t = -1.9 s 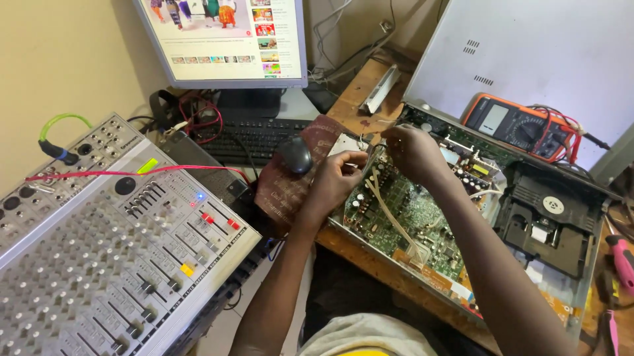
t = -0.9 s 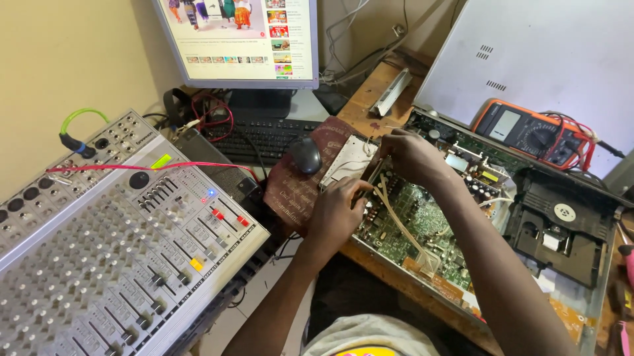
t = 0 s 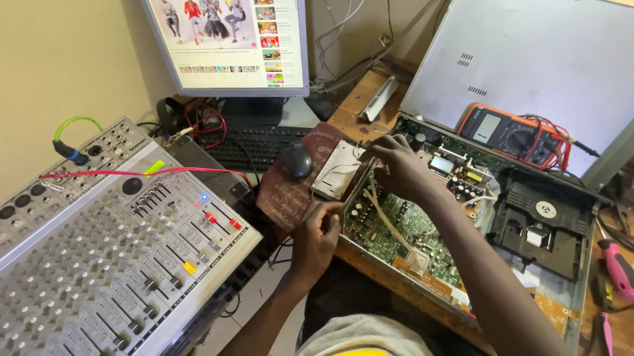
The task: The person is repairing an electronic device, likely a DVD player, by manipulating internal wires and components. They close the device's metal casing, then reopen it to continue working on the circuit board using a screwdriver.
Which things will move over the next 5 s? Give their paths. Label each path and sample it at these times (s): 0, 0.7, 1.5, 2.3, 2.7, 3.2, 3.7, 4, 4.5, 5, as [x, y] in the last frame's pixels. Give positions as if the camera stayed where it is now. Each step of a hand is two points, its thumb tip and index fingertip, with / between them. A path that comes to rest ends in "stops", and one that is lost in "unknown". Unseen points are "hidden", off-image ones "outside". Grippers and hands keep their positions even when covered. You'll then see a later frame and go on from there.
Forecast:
thin beige wire: [333, 170] [327, 177] [328, 176] [364, 150] [367, 147] [352, 166] [349, 165] stops
left hand: [334, 220]/[343, 206] [331, 248]/[330, 225] [316, 231]/[323, 221] [359, 161]/[364, 154] [358, 145]/[363, 138] [344, 139]/[355, 132] [363, 137]/[359, 132] [360, 136]/[358, 136] [372, 144]/[357, 132] [359, 138]/[366, 133]
right hand: [377, 170]/[365, 159] [360, 184]/[355, 178] [375, 181]/[369, 164] [408, 193]/[403, 180] [417, 193]/[412, 178] [444, 282]/[436, 257] [450, 282]/[446, 265] stops

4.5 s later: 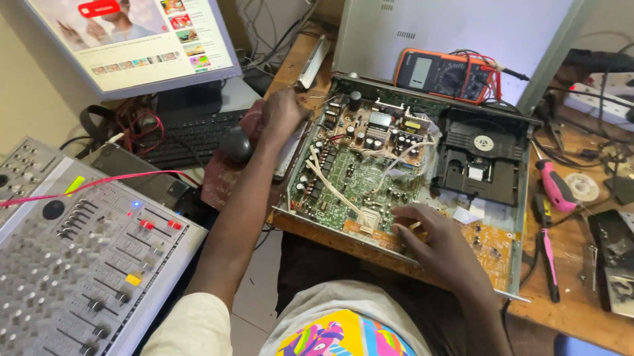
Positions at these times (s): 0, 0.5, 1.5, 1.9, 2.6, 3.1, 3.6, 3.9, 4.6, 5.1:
orange multimeter with wrapped leads: [446, 76] [446, 76] [446, 76] [446, 76] [445, 72] [442, 75] [456, 63] [501, 102] [574, 163] [598, 153]
thin beige wire: [292, 143] [292, 144] [271, 147] [264, 148] stops
left hand: [313, 114]/[295, 104] [293, 110]/[300, 103] [300, 113]/[300, 102] [368, 121]/[361, 96] [473, 87]/[468, 48] [461, 91]/[472, 39] [461, 63]/[471, 53] [508, 105]/[525, 96] [535, 185]/[629, 149] [452, 299]/[477, 261]
right hand: [394, 229]/[389, 216] [394, 233]/[390, 218] [395, 229]/[391, 216] [397, 227]/[392, 218] [404, 217]/[398, 208] [438, 184]/[437, 176] [435, 187]/[435, 177] [516, 169]/[525, 161] [604, 191]/[608, 193] [607, 162]/outside

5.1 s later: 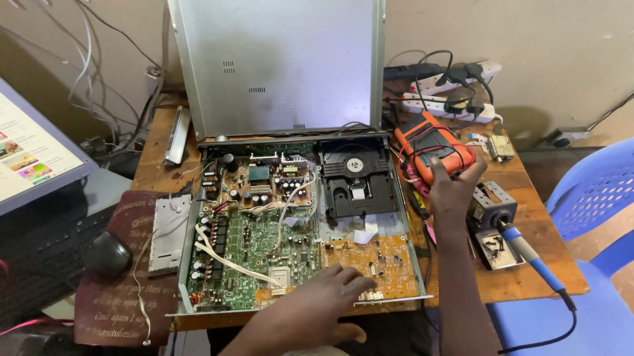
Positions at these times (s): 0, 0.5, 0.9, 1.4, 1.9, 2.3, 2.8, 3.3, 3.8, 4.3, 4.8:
orange multimeter with wrapped leads: [434, 148] [419, 153] [420, 155] stops
left hand: [365, 339]/[377, 285] [342, 304]/[344, 298] [338, 307]/[334, 310] [344, 278]/[344, 268] [333, 231]/[356, 208] [334, 230]/[349, 210] [335, 227]/[349, 211] [340, 228]/[348, 212] [340, 228]/[349, 214] [336, 226]/[346, 211] [337, 226]/[341, 210]
right hand: [435, 160]/[468, 147] [414, 169]/[435, 154] [410, 170]/[442, 152] [354, 234]/[354, 207] [388, 229]/[391, 213] [381, 231]/[386, 211] [378, 232]/[387, 208] [377, 234]/[386, 210] [376, 234]/[386, 210] [357, 138]/[358, 125] [347, 120]/[343, 119]

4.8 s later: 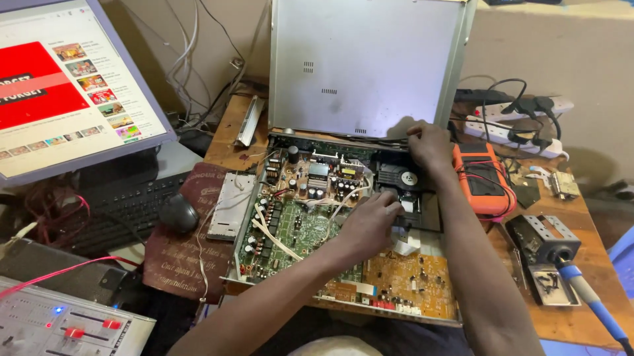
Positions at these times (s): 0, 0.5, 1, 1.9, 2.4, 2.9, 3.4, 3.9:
metal DVD player cover: [365, 64] [367, 63] [370, 63] [382, 22] [369, 47] [362, 72] [357, 77] [358, 79]
left hand: [389, 233]/[397, 219] [401, 218]/[401, 205] [399, 213]/[402, 214] [383, 195]/[385, 181] [345, 202]/[346, 188] [333, 232]/[340, 210] [335, 233]/[338, 218] [252, 130]/[240, 123]
right hand: [412, 135]/[407, 133] [435, 118]/[452, 106] [451, 99]/[447, 96] [484, 59]/[480, 63] [457, 94]/[463, 94] [450, 101]/[457, 102] [453, 106]/[460, 101] [459, 108]/[468, 104]

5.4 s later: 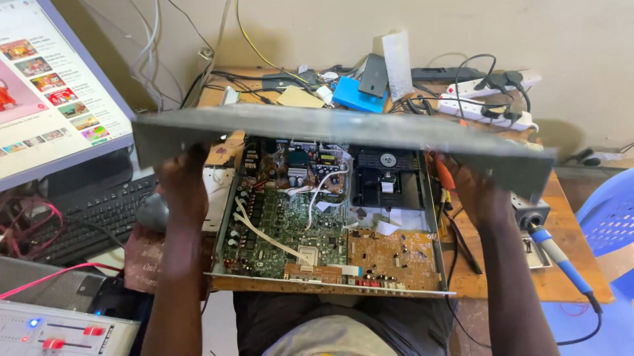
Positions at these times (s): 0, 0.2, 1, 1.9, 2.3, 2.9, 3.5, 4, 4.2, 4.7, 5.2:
metal DVD player cover: [342, 133] [343, 172] [328, 212] [328, 203] [337, 206] [330, 205] [334, 205] [337, 208] [338, 209] [333, 210] [339, 212]
left hand: [202, 159]/[205, 155] [157, 193]/[158, 188] [208, 223]/[209, 186] [216, 210]/[213, 177] [224, 205]/[222, 174] [227, 204]/[227, 173] [235, 205]/[230, 180] [251, 220]/[235, 180] [277, 238]/[243, 181] [435, 308]/[446, 270] [447, 294]/[449, 276]
right hand: [473, 156]/[465, 134] [472, 201]/[465, 178] [454, 226]/[448, 192] [443, 206]/[442, 175] [443, 198]/[445, 178] [440, 191]/[444, 176] [440, 211]/[444, 189] [452, 229]/[452, 196] [450, 231]/[449, 202] [442, 239]/[454, 209] [439, 308]/[455, 249]

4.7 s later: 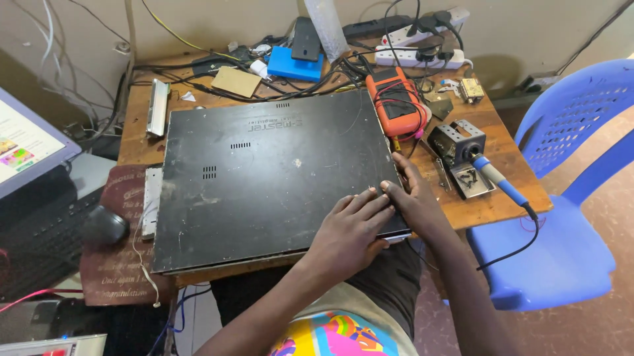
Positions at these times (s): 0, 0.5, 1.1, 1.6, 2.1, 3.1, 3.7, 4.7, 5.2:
metal DVD player cover: [277, 178] [280, 178] [279, 178] [278, 180] [282, 181] [282, 183] [287, 185] [289, 190] [289, 191]
left hand: [388, 247]/[392, 209] [394, 231]/[394, 215] [398, 234]/[395, 222] [404, 231]/[403, 218] [406, 245]/[412, 215] [407, 245]/[416, 209] [413, 232]/[418, 218] [423, 238]/[426, 221] [408, 245]/[422, 220]
right hand: [385, 182]/[394, 151] [392, 246]/[397, 188] [382, 241]/[404, 212] [405, 238]/[405, 230] [407, 229]/[408, 218] [411, 238]/[413, 221] [412, 235]/[419, 219] [418, 240]/[423, 230] [416, 240]/[423, 230]

